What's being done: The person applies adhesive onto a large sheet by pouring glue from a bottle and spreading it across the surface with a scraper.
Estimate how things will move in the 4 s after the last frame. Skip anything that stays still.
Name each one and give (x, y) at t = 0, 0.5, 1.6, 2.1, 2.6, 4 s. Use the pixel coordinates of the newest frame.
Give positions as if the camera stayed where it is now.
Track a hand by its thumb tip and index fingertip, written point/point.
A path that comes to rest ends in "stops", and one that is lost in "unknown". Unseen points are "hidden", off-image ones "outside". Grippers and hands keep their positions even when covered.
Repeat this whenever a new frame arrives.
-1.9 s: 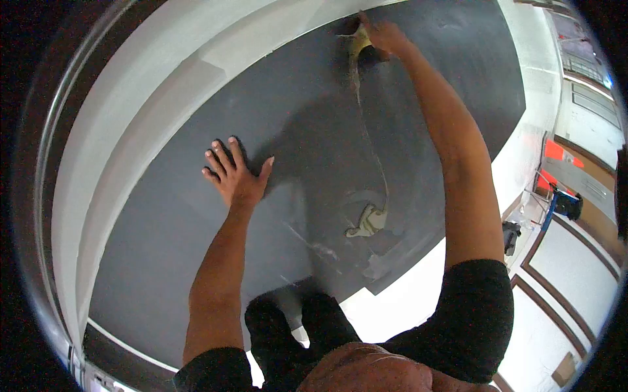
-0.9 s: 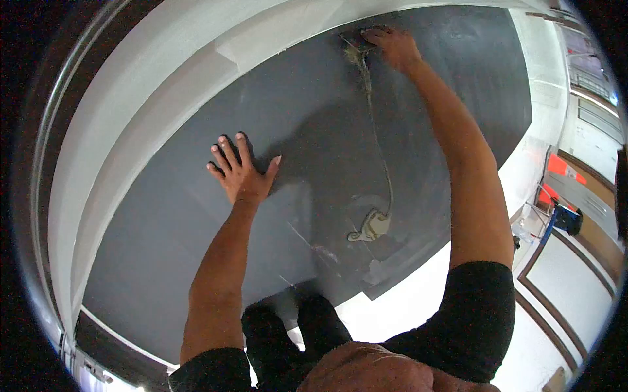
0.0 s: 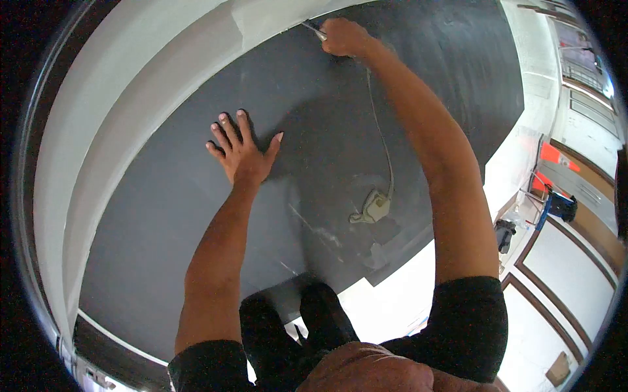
flat rectangular scraper card: (318, 32) (324, 31) (272, 63) (195, 110) (211, 145) (324, 42)
right hand: (327, 44)/(328, 36) (344, 34)/(325, 18) (264, 66)/(277, 55) (199, 125)/(205, 107) (229, 143)/(212, 136) (349, 42)/(328, 30)

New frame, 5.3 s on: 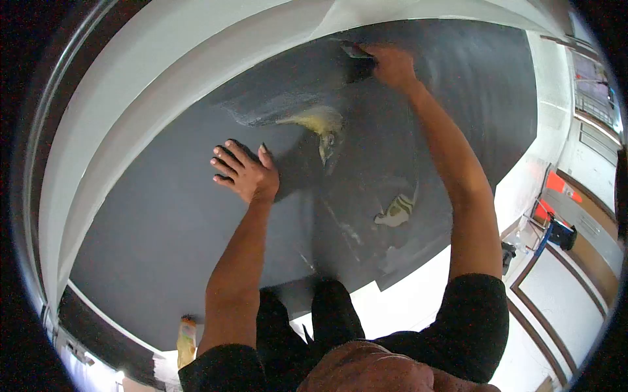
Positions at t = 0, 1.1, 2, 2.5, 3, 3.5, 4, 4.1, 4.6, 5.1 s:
flat rectangular scraper card: (359, 55) (351, 63) (415, 216) (409, 244) (410, 232) (413, 158) (396, 165) (392, 167) (385, 270) (389, 186)
right hand: (377, 65)/(362, 45) (374, 62)/(352, 48) (422, 226)/(416, 211) (408, 249)/(409, 242) (412, 239)/(415, 229) (405, 156)/(407, 153) (391, 148)/(392, 134) (401, 176)/(393, 163) (387, 276)/(387, 266) (386, 184)/(388, 181)

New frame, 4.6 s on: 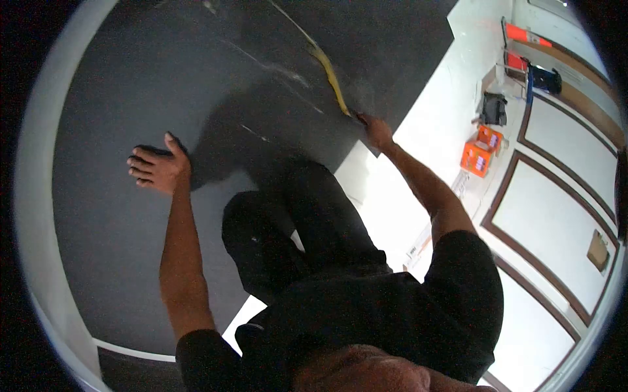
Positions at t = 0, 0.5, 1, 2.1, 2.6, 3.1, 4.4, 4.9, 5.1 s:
flat rectangular scraper card: (361, 119) (304, 14) hidden (351, 146) (252, 23) (101, 40) (100, 34) (59, 118) (67, 105)
right hand: (367, 124)/(360, 113) (299, 11)/(301, 12) outside (351, 136)/(351, 128) (247, 14)/(249, 17) (113, 36)/(112, 31) (99, 43)/(104, 30) (67, 126)/(69, 114) (79, 95)/(71, 97)

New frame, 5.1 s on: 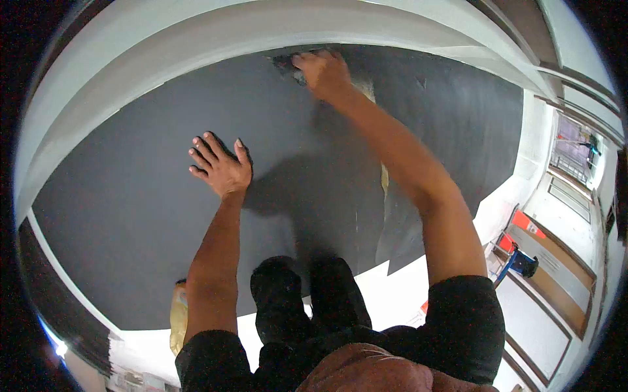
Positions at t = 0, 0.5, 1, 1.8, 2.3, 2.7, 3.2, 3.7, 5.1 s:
flat rectangular scraper card: (289, 65) (373, 61) (380, 60) (202, 88) (184, 108) (292, 170) (305, 239) (410, 267) (366, 295)
narrow black laminate strip: (416, 250) (416, 250) (416, 250) (416, 250) (416, 250) (416, 250) (416, 250) (416, 250) (363, 317)
right hand: (309, 79)/(297, 65) (389, 76)/(375, 55) (382, 70)/(383, 62) (192, 97)/(200, 88) (202, 104)/(196, 100) (306, 184)/(297, 167) (310, 250)/(308, 241) (413, 270)/(419, 257) (372, 289)/(365, 287)

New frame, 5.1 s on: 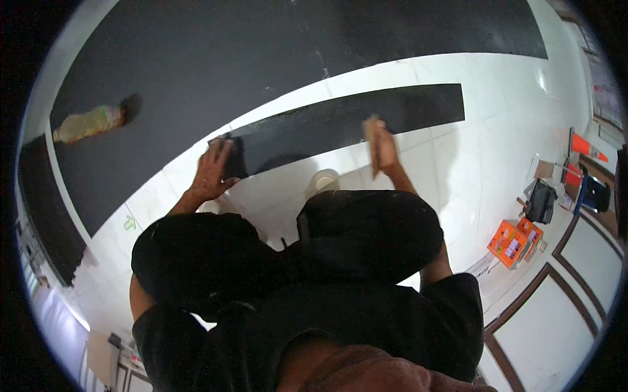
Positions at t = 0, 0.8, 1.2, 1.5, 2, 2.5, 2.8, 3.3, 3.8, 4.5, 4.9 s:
flat rectangular scraper card: (373, 146) (399, 124) (383, 123) (412, 110) (413, 112) (368, 35) (235, 11) (199, 42) (243, 10) (243, 7) hidden
narrow black laminate strip: (339, 123) (295, 131) (287, 120) (285, 120) (276, 126) (268, 137) stops
left hand: (236, 180)/(231, 143) (225, 211)/(219, 197) (195, 202)/(188, 188) (208, 196)/(191, 190) (214, 204)/(195, 198) (243, 291)/(239, 288) (260, 320)/(262, 320) (262, 298)/(255, 297) (170, 114)/(152, 104) (202, 83)/(184, 68) unknown
right hand: (379, 127)/(367, 130) (405, 119)/(391, 119) (394, 119)/(380, 115) (421, 107)/(413, 103) (415, 111)/(408, 105) (374, 22)/(370, 25) outside (185, 35)/(192, 35) outside outside unknown

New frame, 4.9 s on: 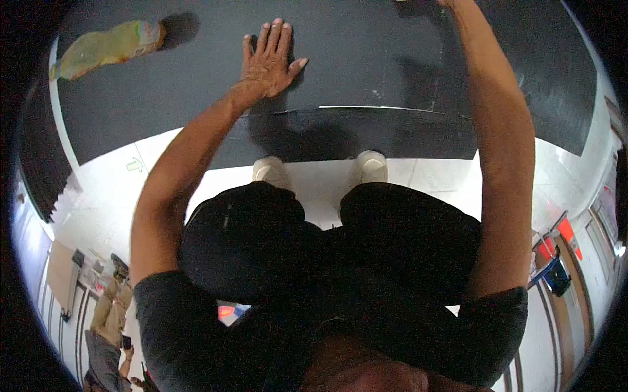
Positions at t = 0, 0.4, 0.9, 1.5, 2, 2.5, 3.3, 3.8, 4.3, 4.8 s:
flat rectangular scraper card: hidden hidden hidden hidden (507, 36) outside (474, 43) (460, 89) (455, 39) (450, 103)

